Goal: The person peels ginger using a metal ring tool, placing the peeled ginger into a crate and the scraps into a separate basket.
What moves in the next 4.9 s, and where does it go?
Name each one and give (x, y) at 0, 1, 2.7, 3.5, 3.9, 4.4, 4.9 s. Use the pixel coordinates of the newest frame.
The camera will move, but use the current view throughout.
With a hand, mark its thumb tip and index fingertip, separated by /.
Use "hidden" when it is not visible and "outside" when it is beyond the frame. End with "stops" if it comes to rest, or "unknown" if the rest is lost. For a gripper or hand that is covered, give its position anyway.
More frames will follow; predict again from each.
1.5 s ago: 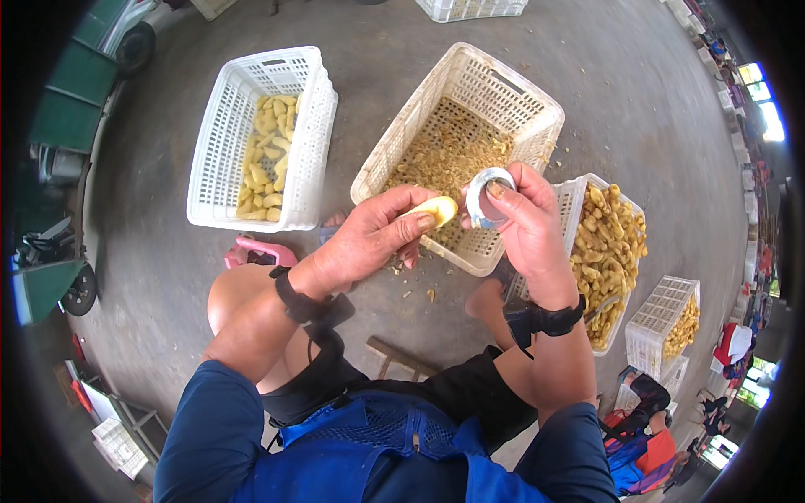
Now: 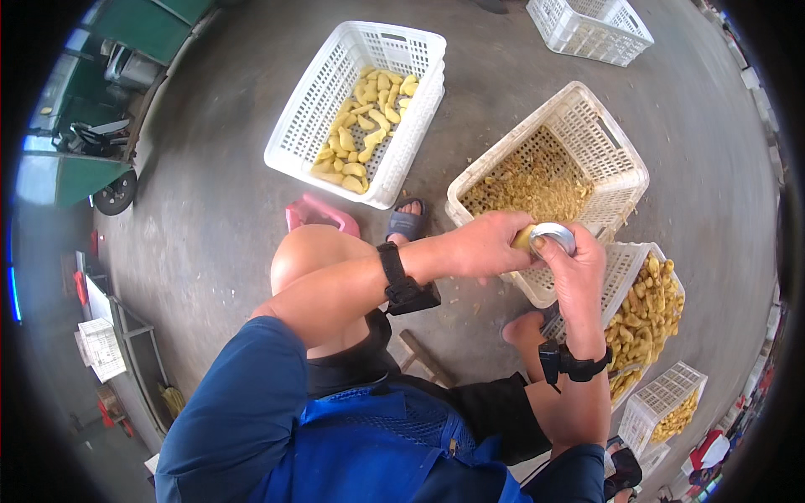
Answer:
metal ring peeler: (551, 240) (551, 243) (571, 236) (570, 249) (569, 262) (575, 258) (561, 264)
slender peeled yellow ginger piece: (523, 239) (528, 236) (533, 221) (536, 236) (533, 259) (532, 256) (522, 237)
left hand: (529, 260)/(534, 246) (534, 256)/(525, 252) (536, 240)/(545, 229) (545, 261)/(540, 245) (542, 283)/(538, 273) (539, 282)/(536, 271) (532, 269)/(531, 243)
right hand: (540, 239)/(544, 234) (544, 241)/(548, 239) (563, 229)/(564, 227) (568, 244)/(563, 242) (566, 259)/(558, 258) (576, 248)/(565, 247) (560, 253)/(541, 254)

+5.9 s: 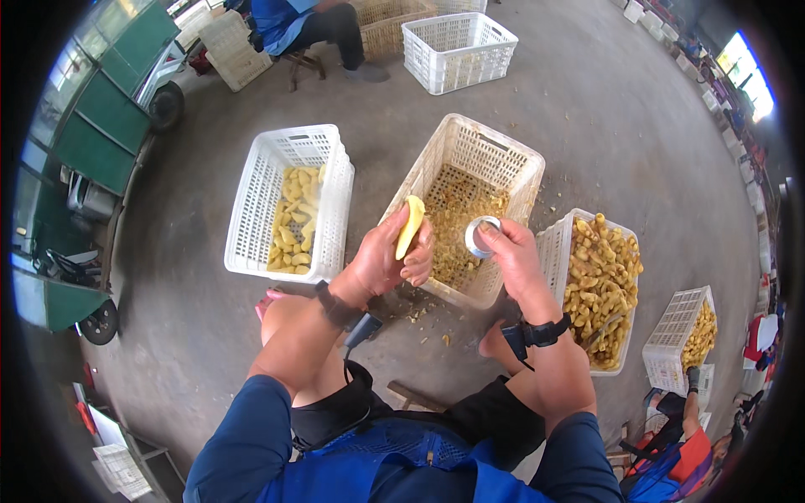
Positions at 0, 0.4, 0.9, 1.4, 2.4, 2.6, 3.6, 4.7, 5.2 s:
metal ring peeler: (483, 236) (475, 255) (496, 281) (490, 354) (592, 345) (580, 351) (583, 286) (586, 298) (597, 291)
slender peeled yellow ginger piece: (411, 225) (428, 261) (408, 342) (344, 304) hidden hidden hidden hidden hidden
left hand: (399, 202)/(419, 238) (415, 237)/(431, 282) (400, 322)/(409, 365) (334, 290)/(356, 316) (438, 330)/(441, 330) (464, 332)/(462, 326) (486, 297)/(482, 288) (492, 310)/(487, 298) (514, 304)/(515, 287)
right hand: (482, 225)/(475, 233) (471, 253)/(471, 247) (495, 276)/(504, 282) (489, 346)/(483, 349) (596, 342)/(593, 338) (582, 345)/(578, 344) (582, 282)/(584, 284) (582, 296)/(588, 294) (596, 290)/(593, 285)

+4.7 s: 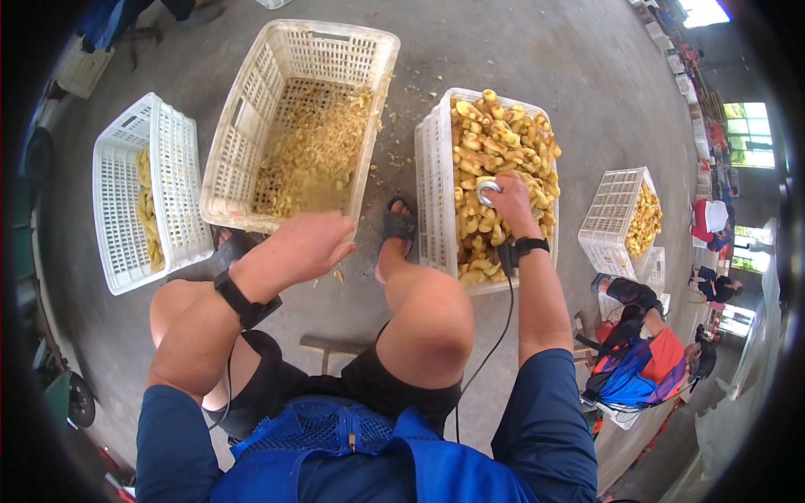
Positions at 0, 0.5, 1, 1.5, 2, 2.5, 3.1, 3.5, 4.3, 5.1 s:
metal ring peeler: (489, 194) (495, 192) (415, 217) (285, 160) (292, 122) (249, 163) (247, 155) (246, 165) (257, 181) (254, 172)
knobby tan ginger piece: hidden hidden (365, 198) (246, 147) (234, 163) (237, 166) (237, 171) (249, 186) (241, 220) (240, 207)
left hand: (348, 249)/(340, 234) (368, 238)/(366, 214) (342, 212)/(361, 198) (215, 138)/(244, 128) (210, 146)/(229, 145) (220, 136)/(252, 150) (220, 133)/(245, 149) (235, 143)/(259, 156) (227, 173)/(251, 190) (227, 167)/(250, 186)
right hand: (484, 193)/(491, 189) (493, 191)/(488, 184) (415, 210)/(394, 202) (276, 155)/(269, 159) (286, 115)/(285, 119) (241, 154)/(247, 165) (239, 161)/(251, 162) (236, 169)/(248, 169) (256, 171)/(270, 172) (245, 169)/(257, 171)

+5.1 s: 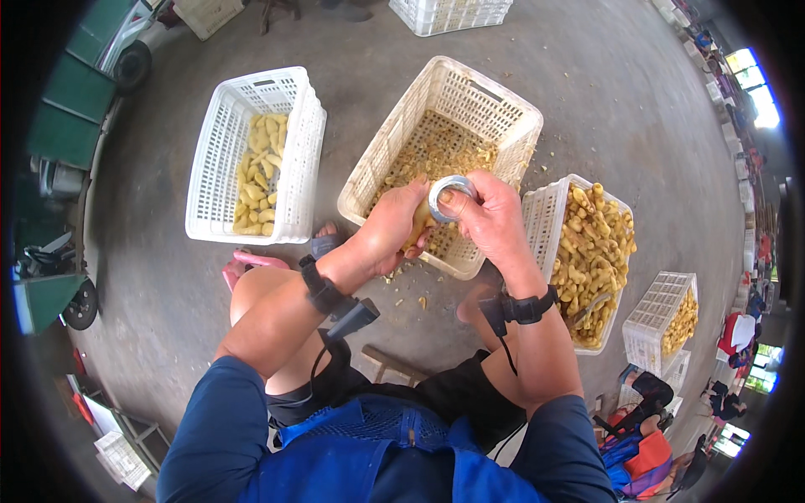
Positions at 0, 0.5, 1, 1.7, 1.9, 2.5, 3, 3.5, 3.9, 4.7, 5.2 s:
metal ring peeler: (452, 199) (455, 201) (454, 202) (448, 207) (451, 204) (446, 207) (487, 179) (492, 176) (441, 202) (466, 183) (424, 213)
knobby tan ginger piece: (420, 220) (420, 217) (420, 220) (411, 224) (414, 224) (410, 217) (411, 221) (409, 218) (406, 224) (406, 225) (398, 223)
left hand: (421, 181)/(435, 206) (418, 182)/(433, 214) (415, 189)/(428, 220) (412, 185)/(428, 217) (416, 188)/(428, 221) (412, 176)/(430, 208) (411, 183)/(425, 214) (407, 181)/(426, 212) (407, 184)/(425, 213) (407, 185)/(423, 222) (401, 174)/(424, 207)
right hand: (446, 193)/(453, 199) (446, 201)/(455, 204) (450, 198)/(462, 200) (443, 202)/(447, 204) (443, 202)/(449, 205) (441, 201)/(444, 206) (479, 173)/(484, 180) (480, 173)/(482, 177) (438, 193)/(442, 200) (454, 183)/(460, 188) (418, 209)/(427, 212)

